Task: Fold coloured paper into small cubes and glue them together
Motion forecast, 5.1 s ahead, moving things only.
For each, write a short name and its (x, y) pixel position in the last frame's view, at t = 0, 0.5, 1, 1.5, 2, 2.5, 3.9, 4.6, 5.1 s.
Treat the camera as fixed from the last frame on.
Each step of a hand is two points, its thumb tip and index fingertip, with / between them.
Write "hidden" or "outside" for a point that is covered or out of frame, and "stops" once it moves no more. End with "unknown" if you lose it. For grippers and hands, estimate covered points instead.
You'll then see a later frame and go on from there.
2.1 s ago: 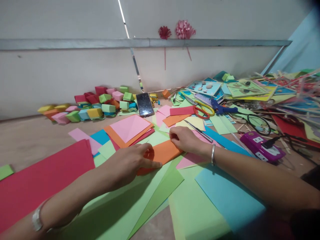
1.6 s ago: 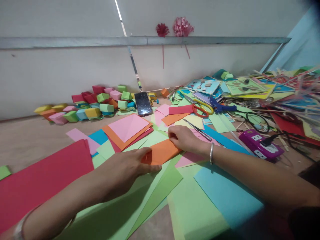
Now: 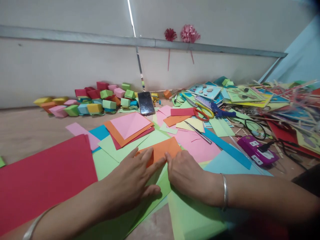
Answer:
orange folded paper sheet: (159, 153) (158, 155) (158, 155) (160, 152) (173, 125) (163, 142) stops
left hand: (159, 185)/(166, 159) (136, 231)/(139, 178) (152, 158)/(155, 140) (154, 140)/(154, 147) (133, 135)/(135, 125) (152, 150)/(156, 149) (155, 152)/(151, 163) (158, 153)/(160, 158) (161, 154)/(162, 161)
right hand: (176, 167)/(168, 161) (178, 170)/(169, 168) (175, 158)/(170, 158) (175, 140)/(173, 140) (190, 130)/(186, 132) (169, 158)/(171, 161) (173, 150)/(175, 156) (174, 152)/(175, 155) (173, 159)/(170, 163)

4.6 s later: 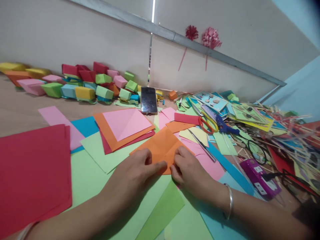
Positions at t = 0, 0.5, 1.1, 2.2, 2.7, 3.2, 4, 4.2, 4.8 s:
orange folded paper sheet: (163, 151) (164, 151) (165, 150) (160, 157) (162, 159) (159, 156) stops
left hand: (158, 167)/(158, 171) (161, 170)/(159, 176) (156, 175)/(169, 173) (149, 183)/(148, 176) (153, 207)/(156, 180) (156, 215)/(156, 181) (152, 194)/(149, 202) (152, 193)/(159, 185) (157, 209)/(161, 180)
right hand: (175, 165)/(175, 171) (175, 178)/(171, 181) (179, 182)/(182, 191) (190, 161)/(177, 153) (175, 186)/(176, 185) (170, 164)/(175, 168) (167, 163)/(173, 166) (167, 163)/(173, 165) (168, 162)/(172, 163)

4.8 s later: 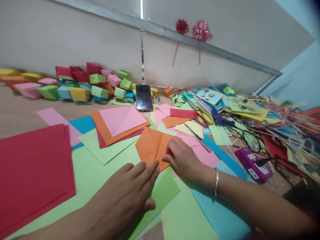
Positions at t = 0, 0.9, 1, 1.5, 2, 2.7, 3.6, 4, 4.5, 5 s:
left hand: (155, 197)/(159, 171) (160, 191)/(166, 169) (158, 190)/(163, 172) unknown
right hand: (165, 155)/(168, 155) (174, 160)/(181, 153) (174, 160)/(182, 153) (174, 153)/(182, 150) (179, 146)/(171, 151) (169, 165)/(174, 168) (158, 158)/(167, 153) (157, 159)/(166, 153) (158, 158)/(166, 151) (172, 153)/(178, 145)

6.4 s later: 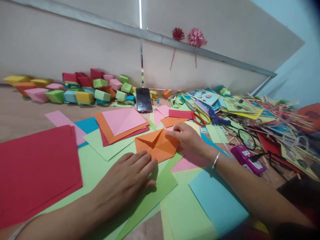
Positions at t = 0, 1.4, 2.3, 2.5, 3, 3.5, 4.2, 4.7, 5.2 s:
orange folded paper sheet: (157, 145) (154, 148) (152, 146) stops
left hand: (153, 177)/(154, 169) (151, 181)/(148, 175) (146, 177)/(145, 179) (147, 177)/(145, 179) (148, 168)/(154, 165) (150, 168)/(157, 165) (153, 171)/(156, 166) (152, 172)/(157, 165) (145, 178)/(151, 168)
right hand: (174, 136)/(169, 135) (164, 154)/(170, 155) (160, 149)/(165, 150) (160, 149)/(164, 148) (160, 149)/(163, 147) (157, 150)/(165, 146) (171, 148)/(176, 143) (169, 148)/(170, 152) (171, 161)/(172, 160)

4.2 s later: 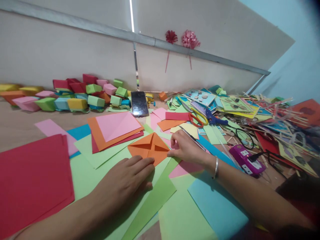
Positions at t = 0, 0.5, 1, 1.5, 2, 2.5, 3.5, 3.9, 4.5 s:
orange folded paper sheet: (149, 149) (148, 149) (148, 150) (151, 152) (149, 156) (148, 156) (149, 156) (147, 157) (149, 148)
left hand: (151, 178)/(154, 172) (149, 178)/(155, 170) (142, 186)/(149, 174) (137, 167)/(138, 174) (135, 157)/(133, 167) (139, 157)/(138, 151) (140, 155)/(142, 153) (141, 161)/(145, 144) (144, 153)/(136, 136)
right hand: (169, 152)/(173, 146) (167, 152)/(168, 156) (169, 166)/(170, 164) (163, 163)/(162, 165) (161, 158)/(159, 159) (162, 153)/(164, 154) (162, 154)/(163, 151) (160, 155)/(161, 141) (162, 151)/(162, 151)

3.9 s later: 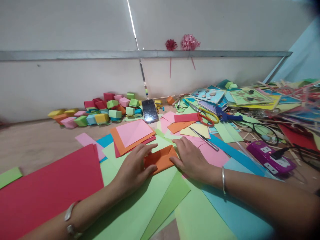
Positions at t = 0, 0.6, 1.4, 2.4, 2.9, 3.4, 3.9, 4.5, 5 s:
orange folded paper sheet: (161, 159) (160, 150) (160, 154) (165, 148) (163, 151) (164, 149) (165, 148) (163, 151) (161, 155)
left hand: (155, 162)/(157, 147) (156, 155)/(149, 140) (159, 157)/(158, 159) unknown
right hand: (172, 157)/(172, 143) (172, 153)/(173, 152) (169, 149)/(167, 149) (171, 145)/(170, 147) (170, 148)/(169, 149) (170, 147)/(171, 148) (171, 146)/(170, 147) (170, 149)/(170, 153) (168, 154)/(169, 155)

